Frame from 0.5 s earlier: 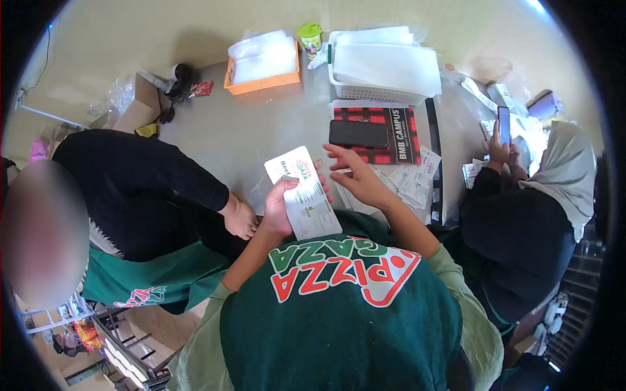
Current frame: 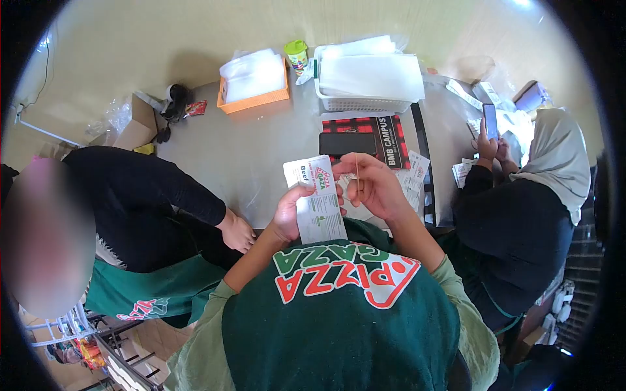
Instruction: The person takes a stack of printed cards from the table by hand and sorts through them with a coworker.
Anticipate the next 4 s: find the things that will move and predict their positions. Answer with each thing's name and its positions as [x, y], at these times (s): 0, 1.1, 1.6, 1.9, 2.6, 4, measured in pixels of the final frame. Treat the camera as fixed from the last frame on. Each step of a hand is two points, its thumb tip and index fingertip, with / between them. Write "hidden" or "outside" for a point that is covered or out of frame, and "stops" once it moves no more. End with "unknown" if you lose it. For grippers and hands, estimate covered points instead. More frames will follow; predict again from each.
stack of white printed cards: [315, 199] [348, 210] [323, 193] [352, 195] [379, 192] [442, 112]
thin tan rubber band: [357, 178] [336, 197] [324, 187] [356, 192] [376, 200] hidden
left hand: [310, 187]/[336, 177] [353, 219]/[371, 197] [298, 165]/[346, 171] [342, 183]/[357, 187] [373, 213]/[378, 201] [380, 166]/[377, 166]
right hand: [363, 170]/[348, 161] [353, 204]/[320, 178] [365, 194]/[364, 168] [359, 172]/[358, 161] [389, 171]/[389, 155] [449, 91]/[450, 88]

